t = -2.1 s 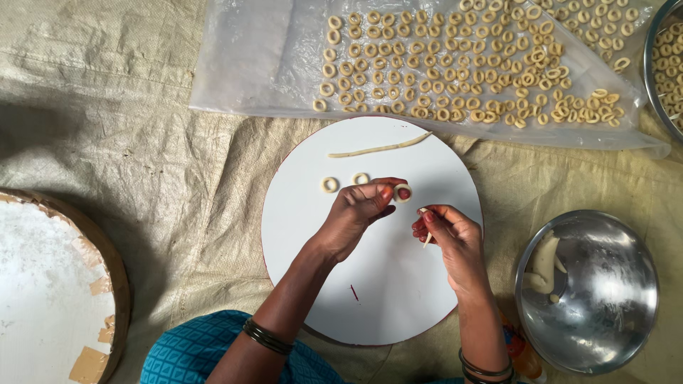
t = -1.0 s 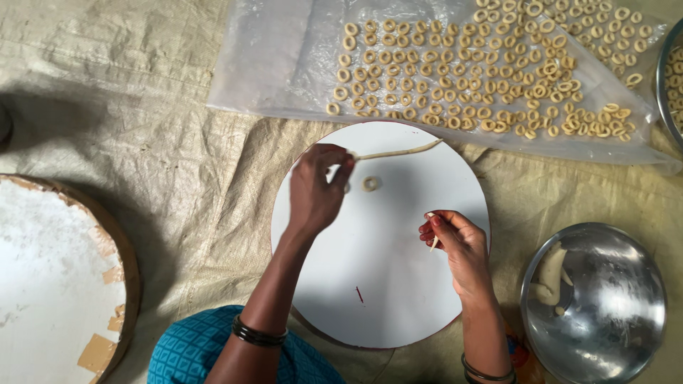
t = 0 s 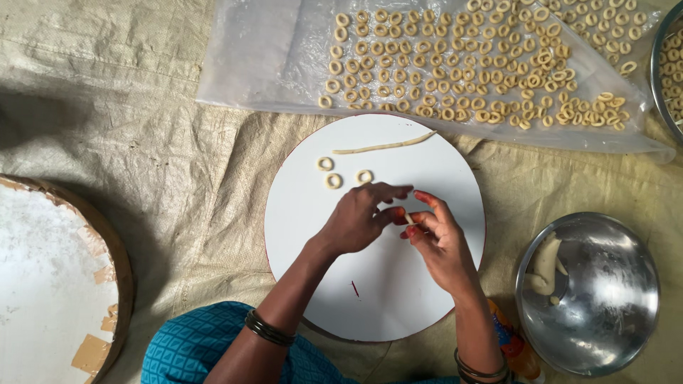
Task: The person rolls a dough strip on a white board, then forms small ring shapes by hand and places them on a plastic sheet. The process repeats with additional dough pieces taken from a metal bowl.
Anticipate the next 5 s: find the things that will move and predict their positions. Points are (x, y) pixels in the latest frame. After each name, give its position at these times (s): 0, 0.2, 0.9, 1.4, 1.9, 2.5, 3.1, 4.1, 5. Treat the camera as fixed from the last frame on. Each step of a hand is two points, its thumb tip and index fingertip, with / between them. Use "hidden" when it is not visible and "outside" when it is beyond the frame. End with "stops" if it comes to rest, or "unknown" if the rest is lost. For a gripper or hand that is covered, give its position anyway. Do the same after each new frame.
small piece of dough: (409, 219) (411, 220) (422, 209) (415, 199) (414, 201) (413, 205) (397, 178) (391, 176) (389, 181)
left hand: (401, 215)/(412, 187) (400, 221)/(406, 205) (402, 220)/(404, 219) (409, 212)/(415, 208) (407, 211)/(414, 201) (407, 219)/(411, 204) (380, 180)/(396, 181) (393, 193)/(396, 186) (381, 176)/(394, 180)
right hand: (408, 228)/(414, 197) (408, 227)/(415, 200) (426, 213)/(427, 200) (416, 213)/(416, 207) (411, 217)/(408, 216) (418, 214)/(414, 214) stops

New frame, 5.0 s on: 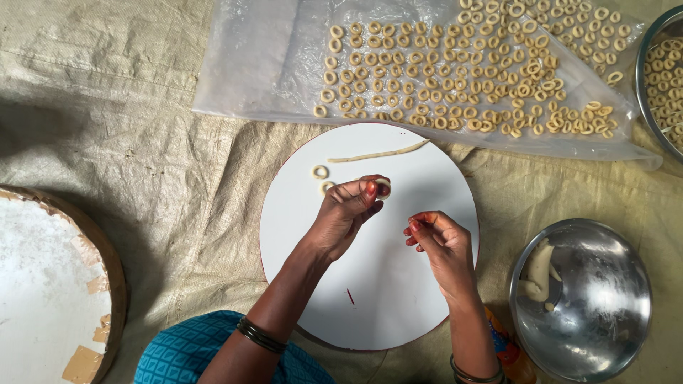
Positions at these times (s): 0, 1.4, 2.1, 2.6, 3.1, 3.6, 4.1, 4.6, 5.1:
small piece of dough: (382, 189) (401, 208) (401, 214) (404, 215) (415, 210) (393, 223) (306, 108) (318, 88) (307, 83)
left hand: (375, 185)/(387, 188) (396, 223)/(398, 210) (391, 226)/(399, 218) (394, 225)/(405, 213) (304, 168)/(308, 148) (257, 145)/(251, 120) (222, 138)/(215, 120) stops
right hand: (411, 223)/(409, 223) (426, 216)/(416, 206) (418, 221)/(401, 210) (421, 219)/(405, 209) (431, 217)/(420, 204) (412, 225)/(410, 212) (327, 109)/(326, 98) (339, 89)/(338, 79) (323, 78)/(331, 78)

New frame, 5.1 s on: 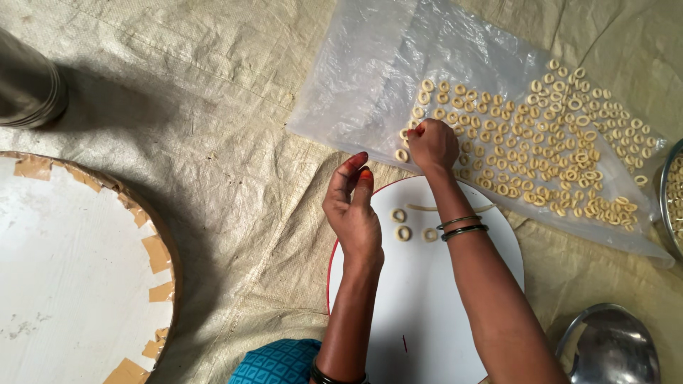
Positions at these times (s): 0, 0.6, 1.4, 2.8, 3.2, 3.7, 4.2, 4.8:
small dough ring: (399, 215) (399, 215) (399, 215) (399, 215) (399, 215) (399, 215) (406, 205) (401, 97)
small dough ring: (430, 235) (430, 235) (430, 235) (399, 120) (397, 114) stops
left hand: (367, 176)/(365, 156) (369, 175)/(367, 156) (374, 179)/(371, 161) (386, 176)/(386, 161) (385, 177)/(385, 162) (384, 177)/(384, 160) (385, 177)/(385, 161) (379, 169)/(383, 154)
right hand: (411, 132)/(417, 134) (401, 134)/(405, 131) (437, 163)/(437, 153) (410, 117)/(404, 111) (417, 115)/(413, 105) (418, 212)/(417, 202) (414, 205)/(414, 196) (407, 96)/(409, 88)

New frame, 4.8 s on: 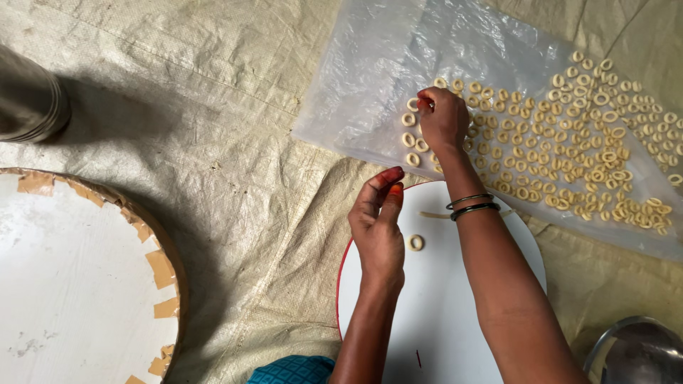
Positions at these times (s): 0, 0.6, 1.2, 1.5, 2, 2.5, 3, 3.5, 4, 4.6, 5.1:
small dough ring: (416, 242) (416, 242) (416, 242) (416, 242) (426, 214) (425, 93) (413, 94) stops
long dough strip: (446, 217) (446, 217) (446, 217) (446, 217) (446, 217) (446, 217) (446, 217) (446, 217) (446, 217) (487, 234) (487, 243)
left hand: (396, 189)/(400, 173) (397, 188)/(399, 170) (393, 190)/(395, 172) (395, 193)/(394, 175) (397, 187)/(397, 171) (393, 177)/(396, 162) (398, 175)/(401, 159) (390, 185)/(389, 166) (424, 216)/(420, 197) (487, 238)/(487, 210) (476, 245)/(484, 237)
right hand: (420, 103)/(422, 95) (416, 120)/(399, 108) (457, 157)/(462, 153) (436, 243)/(439, 235) (434, 213)/(440, 207) (430, 91)/(435, 84) (429, 84)/(423, 70) (514, 255)/(509, 258) (492, 280)/(483, 282) (502, 279)/(488, 283) (504, 285)/(491, 289)

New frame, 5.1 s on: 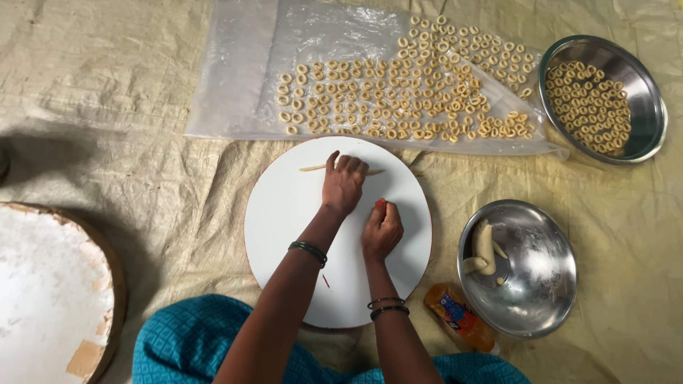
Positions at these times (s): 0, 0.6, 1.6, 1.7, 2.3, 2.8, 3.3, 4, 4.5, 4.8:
long dough strip: (341, 167) (348, 198) (347, 204) (345, 206) (346, 202) (348, 195) (339, 212) (339, 213) (349, 192) (342, 210)
left hand: (356, 177)/(363, 169) (328, 207)/(339, 180) (302, 197)/(307, 186) (301, 203)/(302, 191) (279, 154)/(286, 141) (252, 148)/(259, 139) (254, 143)/(262, 135) (251, 144)/(260, 134) stops
right hand: (380, 201)/(377, 210) (380, 225)/(390, 211) (383, 226)/(384, 220) (385, 228)/(384, 219) (380, 208)/(393, 194) (349, 163)/(369, 141) (330, 208)/(347, 180) (322, 216)/(341, 188) (345, 154)/(361, 131) (334, 194)/(351, 169)

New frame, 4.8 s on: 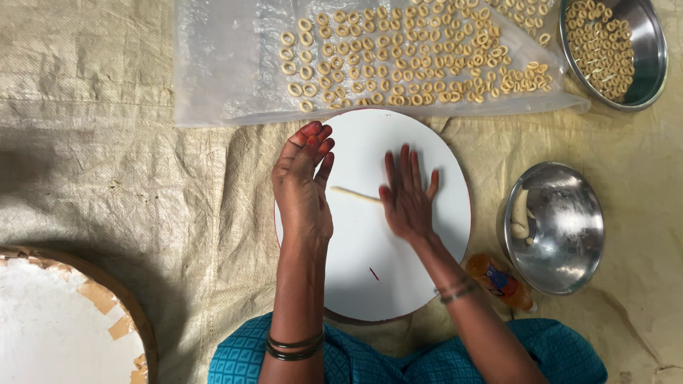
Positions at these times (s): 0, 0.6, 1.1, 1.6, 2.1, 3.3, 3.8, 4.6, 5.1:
long dough strip: (379, 201) (391, 175) (390, 221) (392, 169) (389, 214) (396, 174) (392, 201) (392, 208) (390, 183)
left hand: (312, 141)/(318, 128) (310, 140)/(316, 125) (309, 139)/(314, 126) (306, 139)/(312, 124) (306, 137)/(312, 124) (295, 137)/(303, 121) (296, 136)/(301, 124) (289, 135)/(295, 121) (287, 137)/(293, 120)
right hand: (380, 187)/(391, 155) (399, 125)/(409, 97) (394, 233)/(397, 197) (399, 124)/(411, 96) (396, 217)/(401, 182) (413, 132)/(424, 101) (392, 199)/(395, 164) (348, 201)/(353, 163) (339, 141)/(344, 105)

